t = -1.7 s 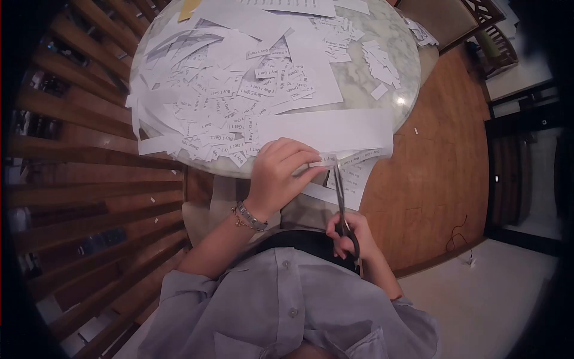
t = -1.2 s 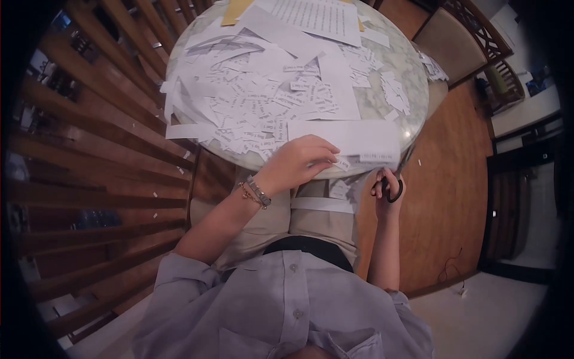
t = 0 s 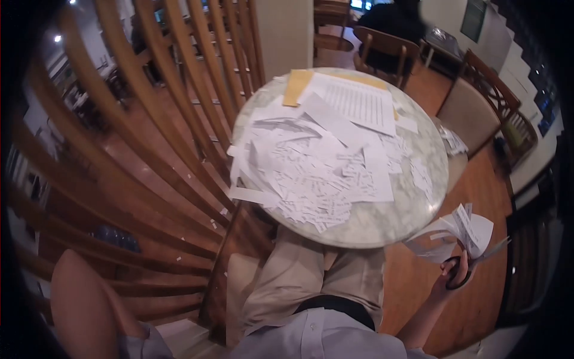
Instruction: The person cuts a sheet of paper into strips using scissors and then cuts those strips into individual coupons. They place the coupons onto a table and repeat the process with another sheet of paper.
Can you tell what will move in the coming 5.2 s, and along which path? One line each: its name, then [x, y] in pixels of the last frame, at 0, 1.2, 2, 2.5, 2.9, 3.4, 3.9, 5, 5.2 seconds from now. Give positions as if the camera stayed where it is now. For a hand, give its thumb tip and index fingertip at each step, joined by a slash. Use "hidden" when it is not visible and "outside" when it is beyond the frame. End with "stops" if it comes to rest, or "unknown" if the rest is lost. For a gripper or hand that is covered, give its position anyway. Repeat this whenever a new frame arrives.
black-handled scissors: [472, 263] [464, 260] [462, 257] [462, 261] [460, 258] stops
printed coupon sheet cut into strips: [462, 232] [452, 227] [451, 226] [451, 226] [449, 223] [444, 224] [446, 221] [443, 224] [444, 226]
left hand: [271, 130]/[275, 84] [260, 129]/[263, 93] [258, 125]/[262, 87] [256, 128]/[259, 89] [249, 128]/[253, 86] [243, 131]/[248, 89] [243, 132]/[246, 87] unknown
right hand: [466, 252]/[467, 238] [455, 252]/[458, 239] [452, 250]/[458, 237] [452, 254]/[458, 242] [451, 251]/[452, 240] stops

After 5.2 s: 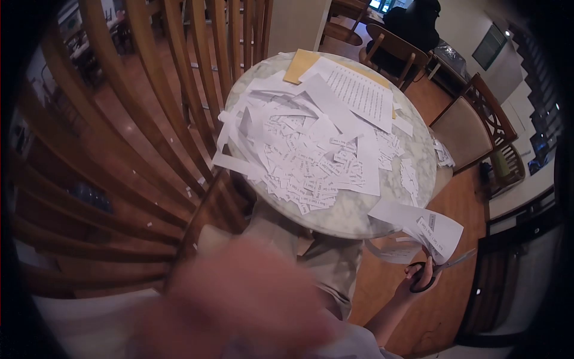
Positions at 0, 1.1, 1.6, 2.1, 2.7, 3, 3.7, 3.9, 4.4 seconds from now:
black-handled scissors: [438, 267] [436, 269] [437, 268] [439, 266] [489, 173] [483, 105] [453, 79] [397, 116] [381, 154]
printed coupon sheet cut into strips: [430, 231] [429, 230] [430, 229] [431, 228] [411, 164] [393, 106] [363, 104] [342, 139] [337, 163]

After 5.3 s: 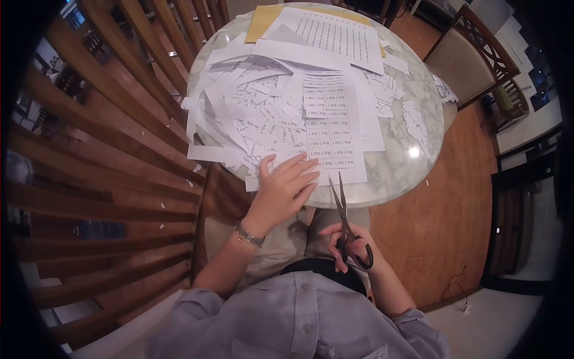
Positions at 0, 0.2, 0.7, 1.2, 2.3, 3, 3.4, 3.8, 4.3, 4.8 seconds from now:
black-handled scissors: [345, 224] [346, 220] [345, 203] [340, 190] [340, 186] [338, 190] [337, 191] [342, 194] [350, 200] [351, 197]
small paper coupon: hidden hidden hidden hidden hidden hidden [321, 148] [325, 151] [330, 150] [337, 158]
right hand: [362, 241]/[324, 232] [370, 234]/[324, 230] [355, 217]/[324, 210] [339, 202]/[321, 201] [341, 196]/[322, 198] [332, 197]/[321, 202] [330, 199]/[321, 204] [340, 202]/[325, 208] [367, 218]/[328, 216] [365, 216]/[328, 208]

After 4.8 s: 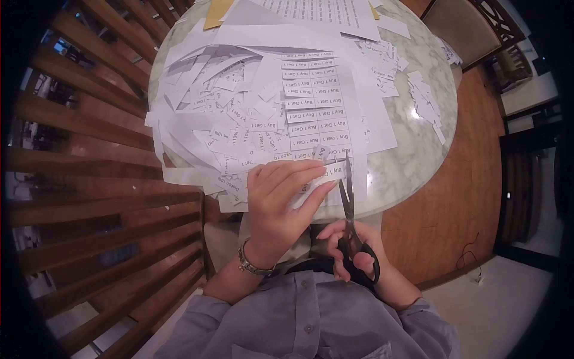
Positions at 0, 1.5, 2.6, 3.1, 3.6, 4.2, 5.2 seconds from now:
black-handled scissors: [350, 224] [344, 217] [396, 216] [400, 216] [381, 230] [423, 197] [431, 215]
printed coupon sheet cut into strips: [319, 108] [319, 108] [321, 153] [345, 153] [346, 170] [359, 153] [364, 126]
right hand: [365, 260]/[322, 232] [350, 248]/[320, 226] [367, 210]/[380, 214] [374, 213]/[384, 217] [363, 222]/[361, 216] [400, 193]/[403, 187] [428, 191]/[421, 190]

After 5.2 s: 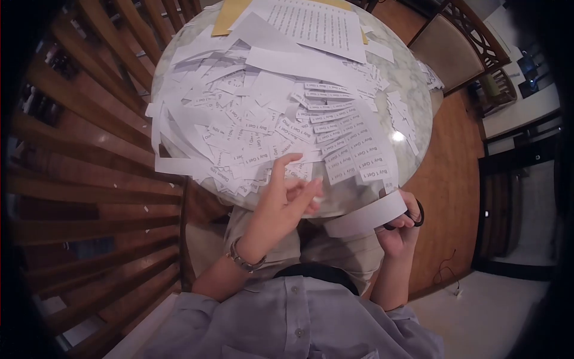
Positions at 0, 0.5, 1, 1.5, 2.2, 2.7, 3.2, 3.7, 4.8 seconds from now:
black-handled scissors: [404, 208] [398, 206] [340, 247] [341, 237] [343, 223] [343, 225] stops
printed coupon sheet cut into strips: [345, 130] [342, 138] [343, 141] [342, 141] [344, 143] [343, 143] [342, 144] [345, 142] [347, 141]
left hand: [316, 182]/[302, 153] [341, 168]/[339, 137] [340, 176]/[339, 145] [337, 178]/[336, 149] [337, 179]/[336, 147] [337, 179]/[336, 149] [336, 177]/[336, 151] [333, 176]/[333, 151] [333, 172]/[332, 158]
right hand: [400, 188]/[393, 186] [390, 204]/[384, 201] [346, 276]/[322, 253] unknown

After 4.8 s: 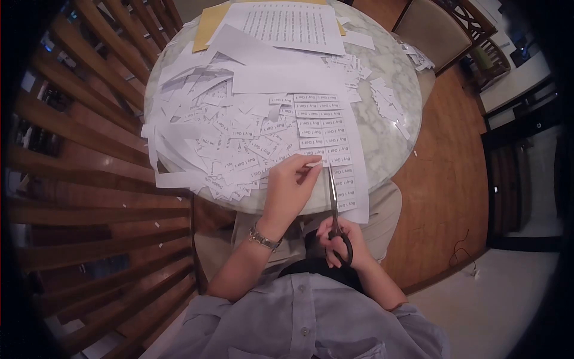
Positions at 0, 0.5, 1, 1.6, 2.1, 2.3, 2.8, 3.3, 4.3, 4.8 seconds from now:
black-handled scissors: [335, 222] [339, 213] [337, 213] [337, 216] [359, 236] [354, 238] [357, 258] [345, 243] [342, 236] [342, 234]
printed coupon sheet cut into strips: [330, 135] [329, 142] [329, 141] [330, 140] [328, 141] [331, 148] [330, 159] [329, 163] [333, 162] [334, 161]
small bunch of cut coupons: [317, 163] [321, 176] [317, 178] [314, 177] hidden hidden hidden hidden hidden hidden
left hand: [320, 167]/[317, 153] [321, 179]/[320, 167] [320, 181]/[322, 171] [314, 181]/[315, 170] [321, 186]/[321, 164] [326, 205]/[328, 182] [319, 213]/[325, 208] [316, 211]/[324, 208] stops
right hand: [333, 234]/[320, 232] [354, 226]/[320, 223] [336, 228]/[323, 224] [327, 229]/[326, 227] [376, 251]/[342, 246] [372, 253]/[340, 249] [368, 280]/[345, 270] [355, 261]/[331, 251] [343, 250]/[331, 246] [336, 249]/[334, 246]

